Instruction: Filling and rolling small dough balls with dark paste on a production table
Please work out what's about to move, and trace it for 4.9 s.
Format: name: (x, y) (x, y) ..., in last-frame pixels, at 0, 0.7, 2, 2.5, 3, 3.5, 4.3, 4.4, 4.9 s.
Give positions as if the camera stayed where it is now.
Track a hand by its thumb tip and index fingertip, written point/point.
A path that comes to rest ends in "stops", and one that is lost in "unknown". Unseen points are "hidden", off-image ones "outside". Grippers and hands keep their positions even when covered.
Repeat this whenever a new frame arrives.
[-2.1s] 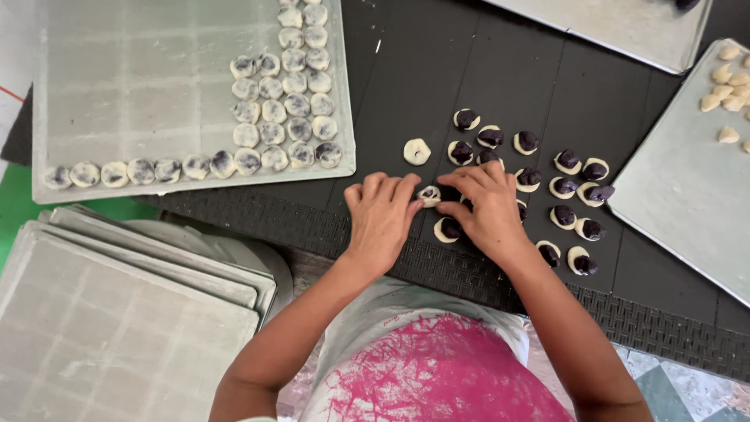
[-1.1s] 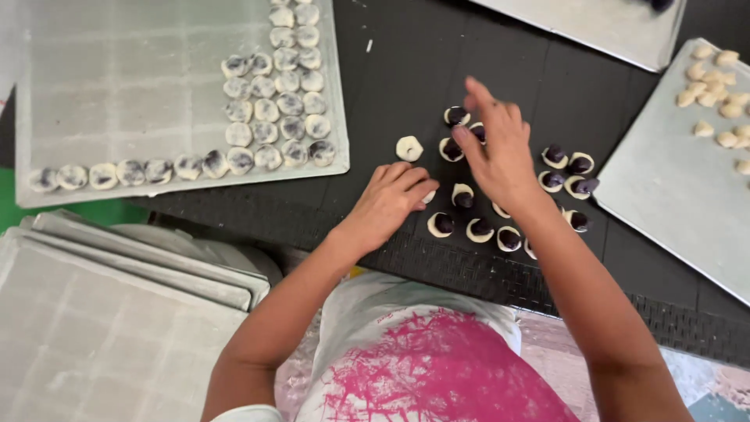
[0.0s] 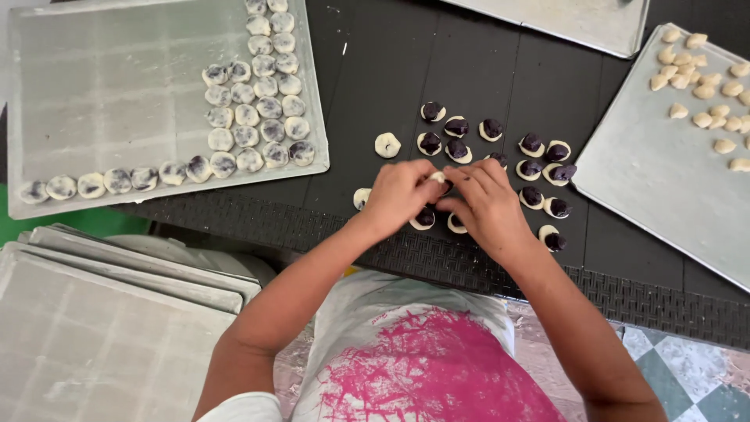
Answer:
dough round with dark paste: (423, 219) (423, 219) (422, 210) (416, 224) (415, 222) (414, 220) (417, 224) (418, 222) (366, 203)
left hand: (443, 183)/(440, 184) (451, 174)/(452, 174) (430, 217)/(425, 195) (418, 235)/(412, 201) (416, 232)/(418, 214) (411, 211)/(420, 197) (414, 235)/(408, 214) (416, 230)/(414, 218) (369, 216)/(364, 188)
right hand: (434, 201)/(444, 170) (447, 193)/(452, 187) (419, 137)/(417, 113) (416, 219)/(423, 216) (411, 237)/(415, 228) (416, 230)/(413, 207) (425, 233)/(428, 220) (419, 230)/(425, 226) (376, 204)/(379, 155)

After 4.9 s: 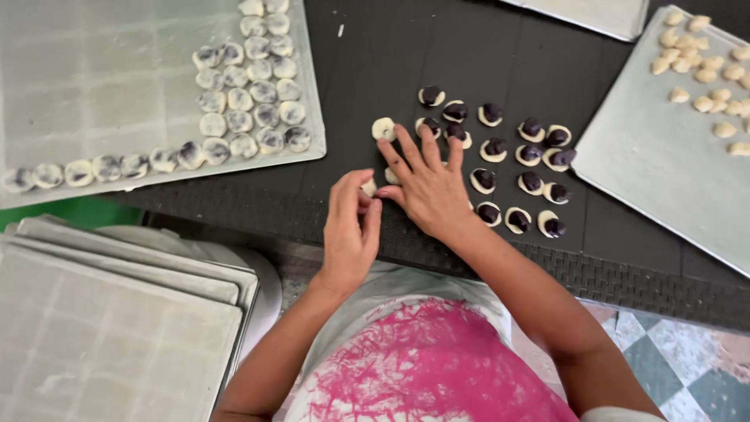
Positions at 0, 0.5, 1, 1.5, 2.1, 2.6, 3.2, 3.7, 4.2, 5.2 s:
dough round with dark paste: (369, 188) hidden hidden hidden hidden (423, 204) stops
left hand: (373, 201)/(368, 172) (471, 215)/(469, 203) (466, 228)/(460, 209) (465, 225)/(463, 214) (470, 207)/(469, 207) (464, 226)/(482, 195) (453, 230)/(466, 212) (439, 206)/(431, 193) (501, 224)/(492, 211) (526, 215)/(519, 206)
right hand: (378, 190)/(381, 140) (475, 207)/(475, 201) (466, 219)/(462, 216) (458, 238)/(468, 206) (473, 227)/(479, 210) (461, 227)/(468, 226) (457, 228)/(462, 227) (429, 196)/(435, 137) (501, 211)/(499, 205) (502, 222)/(517, 210)

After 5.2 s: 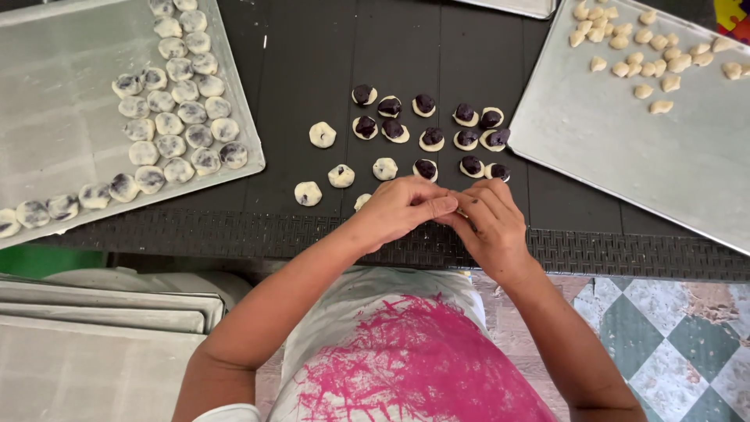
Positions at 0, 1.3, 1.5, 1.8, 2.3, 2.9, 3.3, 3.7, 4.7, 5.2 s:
left hand: (457, 199)/(454, 191) (425, 207)/(428, 172) (432, 206)/(430, 200) (411, 198)/(428, 179) (430, 161)/(431, 141) (424, 186)/(418, 167) (432, 165)/(431, 163) (440, 158)/(444, 150) (430, 176)/(424, 158) (374, 134)/(378, 96)
right hand: (438, 210)/(448, 195) (439, 213)/(442, 192) (434, 205)/(438, 200) (422, 184)/(434, 156) (446, 130)/(443, 128) (431, 189)/(433, 162) (423, 181)/(430, 147) (425, 163)/(437, 155) (432, 179)/(435, 171) (385, 126)/(393, 82)

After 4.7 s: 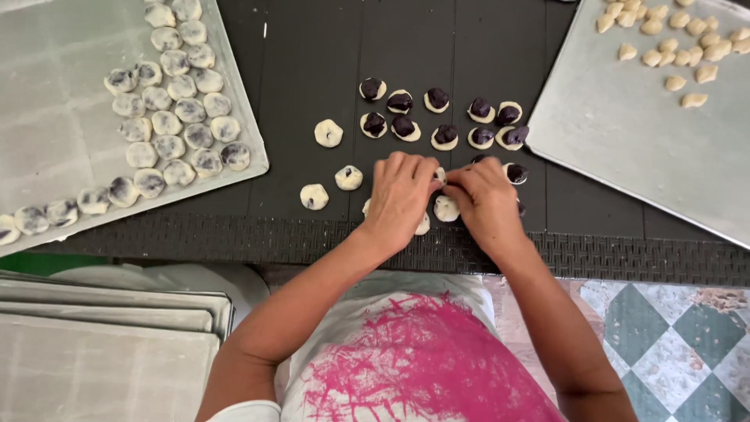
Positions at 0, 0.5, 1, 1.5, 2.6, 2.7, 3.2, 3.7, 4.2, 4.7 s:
dough round with dark paste: (405, 128) (405, 128) (406, 136) (405, 140) (414, 146) (412, 146) (405, 144) (404, 145) (395, 148) hidden
left hand: (443, 183)/(437, 165) (384, 142)/(389, 104) (401, 134)/(401, 131) (412, 149)/(398, 137) (418, 133)/(419, 136) (420, 138)/(424, 123) (401, 146)/(386, 132) (397, 149)/(401, 144) (372, 139)/(359, 121) (373, 138)/(361, 122)
right hand: (445, 186)/(448, 178) (396, 134)/(405, 86) (408, 130)/(411, 125) (407, 159)/(405, 128) (409, 152)/(415, 146) (407, 153)/(422, 141) (412, 155)/(413, 136) (400, 154)/(410, 148) (364, 97)/(370, 52) (367, 124)/(372, 122)

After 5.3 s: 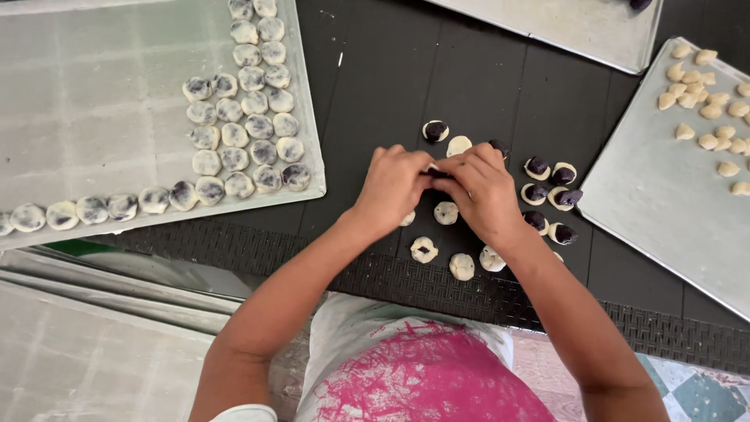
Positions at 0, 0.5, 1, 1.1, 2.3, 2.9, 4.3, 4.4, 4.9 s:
dough round with dark paste: (435, 171) (436, 170) hidden hidden (430, 173) (425, 182) stops
left hand: (430, 180)/(431, 171) (434, 154)/(436, 153) (426, 177)/(442, 140) (426, 178)/(441, 143) (428, 186)/(425, 176) (416, 186)/(414, 169) (473, 160)/(463, 140) (464, 159)/(456, 146) (460, 160)/(454, 153)
right hand: (431, 182)/(436, 165) (441, 178)/(445, 151) (430, 175)/(441, 179) (431, 175)/(441, 179) (425, 184)/(433, 177) (398, 132)/(400, 87) (466, 151)/(468, 152) (469, 149)/(468, 145) (450, 175)/(463, 140)

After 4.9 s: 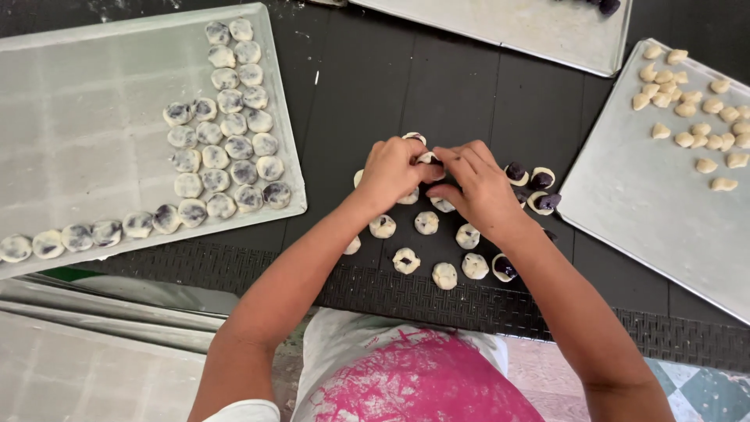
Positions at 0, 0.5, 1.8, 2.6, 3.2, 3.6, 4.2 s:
left hand: (437, 171)/(431, 164) (435, 148)/(436, 147) (426, 165)/(430, 156) (405, 138)/(406, 120) (412, 140)/(405, 136) (408, 145)/(406, 139) (396, 124)/(397, 123)
right hand: (427, 187)/(435, 153) (443, 173)/(445, 154) (433, 164)/(436, 162) (421, 118)/(418, 86) (413, 145)/(414, 141) (407, 146)/(408, 137) (407, 138)/(408, 111)

